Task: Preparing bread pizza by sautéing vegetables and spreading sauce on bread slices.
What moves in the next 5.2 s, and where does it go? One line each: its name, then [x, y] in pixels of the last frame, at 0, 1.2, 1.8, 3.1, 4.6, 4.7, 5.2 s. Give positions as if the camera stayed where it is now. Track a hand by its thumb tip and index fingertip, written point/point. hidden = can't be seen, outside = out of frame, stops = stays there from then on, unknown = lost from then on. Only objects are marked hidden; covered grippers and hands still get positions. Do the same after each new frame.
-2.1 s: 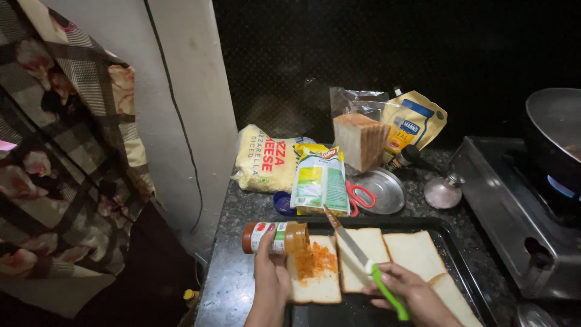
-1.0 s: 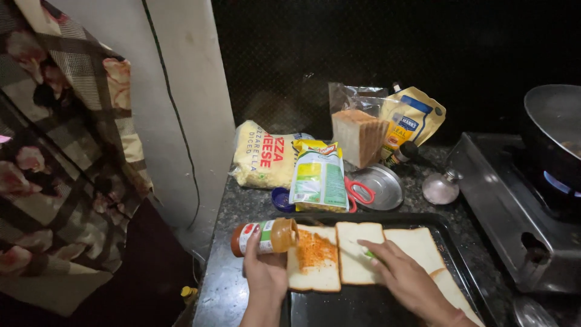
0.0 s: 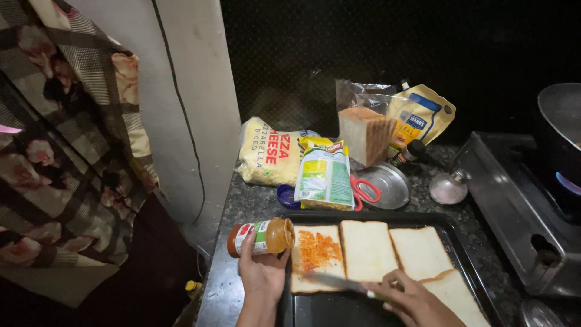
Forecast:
glass jar of red sauce: [261, 238] [326, 227] [287, 223] [271, 234] [270, 236] [270, 236] [265, 235]
green-handled knife: [361, 288] [365, 254] [378, 265] [382, 248] [369, 299] [369, 295] [351, 298]
left hand: [250, 235]/[261, 225] [332, 223]/[327, 209] [282, 215]/[286, 212] [263, 224]/[273, 223] [264, 227]/[270, 224] [263, 227]/[270, 224] [254, 228]/[263, 225]
right hand: [389, 311]/[362, 287] [384, 263]/[369, 247] [397, 270]/[380, 267] [395, 260]/[382, 244] [398, 314]/[374, 290] [390, 313]/[370, 290] [376, 313]/[357, 290]

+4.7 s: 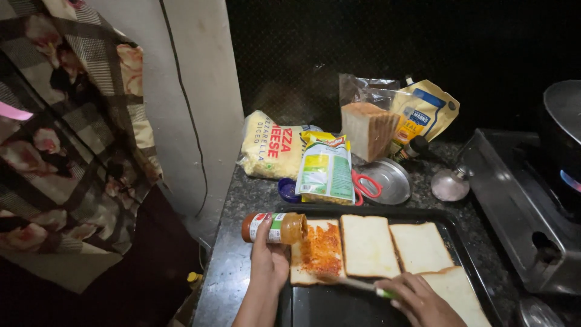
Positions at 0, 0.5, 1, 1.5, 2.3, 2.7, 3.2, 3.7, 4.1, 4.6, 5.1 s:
glass jar of red sauce: [274, 228] [268, 227] [261, 222] [260, 221] [262, 224] [263, 225] stops
green-handled knife: [372, 288] [354, 291] [356, 286] [351, 260] [356, 254] [373, 263] [382, 269] [384, 262] [377, 269] [367, 280] [338, 283]
left hand: [267, 219]/[274, 216] [258, 220]/[267, 217] [249, 215]/[260, 211] [249, 215]/[261, 212] [251, 219]/[264, 214] [253, 219]/[265, 215] [253, 220]/[265, 216] stops
right hand: [392, 306]/[373, 283] [378, 306]/[360, 283] [375, 305]/[360, 281] [368, 285]/[356, 263] [367, 281]/[361, 258] [383, 278]/[380, 258] [394, 281]/[395, 268] [395, 277]/[390, 264] [388, 285]/[385, 265] [381, 301]/[379, 280] [360, 301]/[343, 283]

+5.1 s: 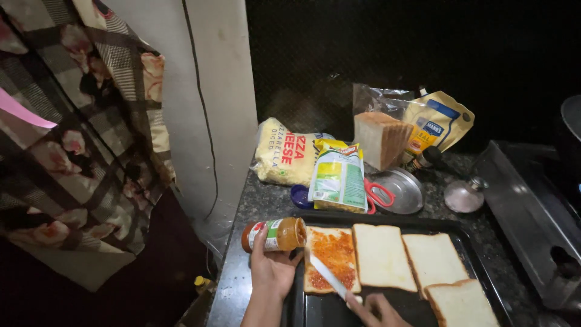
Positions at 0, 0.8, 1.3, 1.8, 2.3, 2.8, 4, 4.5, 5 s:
glass jar of red sauce: [274, 235] [303, 232] [321, 235] [281, 231] [275, 228] [279, 226] [268, 229] stops
green-handled knife: [347, 294] [377, 265] [360, 266] [377, 272] [372, 272] [358, 269] [355, 255] [359, 273] [354, 268]
left hand: [262, 230]/[276, 224] [302, 224]/[302, 219] [318, 225]/[320, 222] [277, 221]/[281, 221] [270, 220]/[275, 217] [275, 218]/[278, 216] [258, 224]/[268, 218] stops
right hand: [369, 314]/[352, 294] [397, 288]/[379, 255] [381, 271]/[366, 263] [400, 279]/[388, 270] [391, 277]/[379, 272] [374, 270]/[369, 265] [372, 268]/[359, 249] [379, 287]/[363, 267] [373, 288]/[360, 266]

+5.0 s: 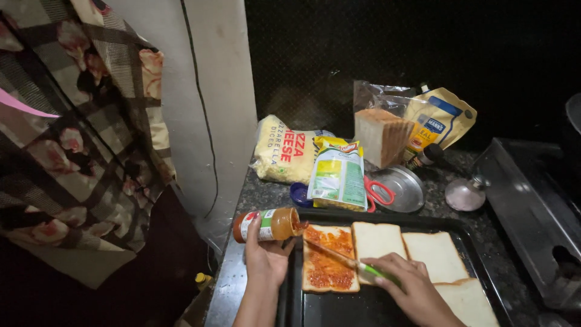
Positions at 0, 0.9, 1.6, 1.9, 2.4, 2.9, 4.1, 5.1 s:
glass jar of red sauce: [266, 225] [267, 227] [269, 228] [269, 228] [269, 230] [268, 230] [292, 228] [303, 225]
green-handled knife: [356, 264] [358, 290] [364, 304] [372, 303] [388, 310] [398, 292] [397, 260] [404, 287]
left hand: [255, 219]/[267, 215] [257, 221]/[268, 216] [258, 221]/[270, 217] [257, 222]/[270, 217] [259, 222]/[272, 218] [259, 223]/[269, 219] [291, 217]/[293, 215] [304, 212]/[303, 215]
right hand: [376, 284]/[362, 263] [384, 311]/[368, 286] [389, 326]/[371, 300] outside/[378, 303] outside/[393, 301] [421, 321]/[404, 294] [422, 282]/[405, 259] [429, 289]/[415, 288]

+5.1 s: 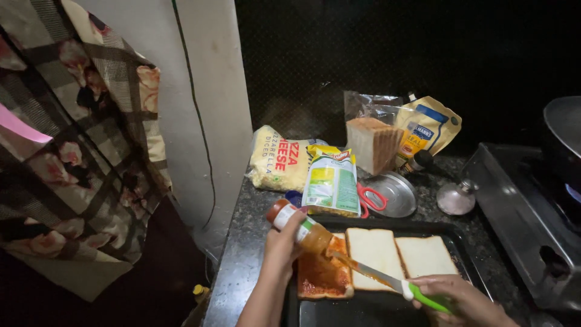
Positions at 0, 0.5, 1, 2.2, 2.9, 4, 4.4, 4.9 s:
glass jar of red sauce: [300, 227] [278, 233] [273, 232] [273, 233] [308, 223] [282, 225] [278, 228] [276, 230]
green-handled knife: [399, 286] [374, 269] [363, 261] [369, 259] [389, 253] [376, 290] [372, 259] [362, 267]
left hand: [301, 215]/[300, 218] [273, 220]/[278, 223] [264, 221]/[272, 221] [269, 223]/[273, 223] [317, 213]/[307, 206] [277, 211]/[281, 215] [272, 216]/[278, 220] [270, 218]/[276, 222]
right hand: [424, 287]/[410, 287] [386, 284]/[382, 265] [377, 286]/[369, 263] [388, 279]/[375, 260] [409, 255]/[390, 242] [400, 300]/[384, 280] [392, 269]/[384, 255] [382, 277]/[377, 266]

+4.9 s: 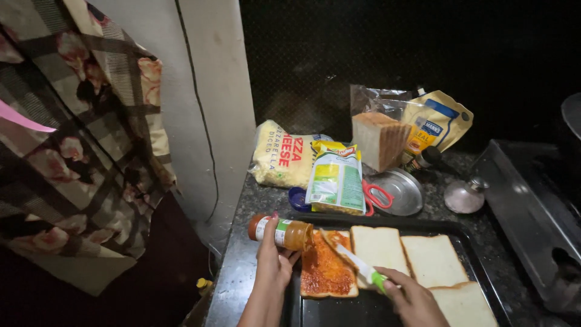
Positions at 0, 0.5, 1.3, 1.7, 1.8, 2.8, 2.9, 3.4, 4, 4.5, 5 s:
glass jar of red sauce: [280, 232] [280, 234] [282, 235] [281, 236] [282, 235] [292, 233] [296, 231] [298, 219] [304, 218] [289, 230] [287, 233]
green-handled knife: [368, 271] [359, 274] [385, 269] [380, 280] [386, 266] [376, 271] [378, 273] [405, 273] [401, 278] [398, 272] [395, 275]
left hand: [274, 220]/[280, 223] [274, 221]/[280, 224] [274, 223]/[281, 225] [274, 223]/[281, 225] [274, 223]/[281, 225] [289, 220]/[291, 220] [294, 215]/[296, 218] [296, 202]/[299, 208] [304, 200]/[305, 208] [285, 215]/[288, 221] [284, 219]/[289, 224]
right hand: [388, 282]/[383, 269] [378, 284]/[373, 272] [401, 293]/[395, 265] [395, 312]/[382, 283] [400, 298]/[392, 268] [408, 309]/[383, 271] [419, 311]/[387, 272] [427, 303]/[409, 270] [428, 307]/[406, 276] [417, 304]/[401, 275] [417, 307]/[402, 280]

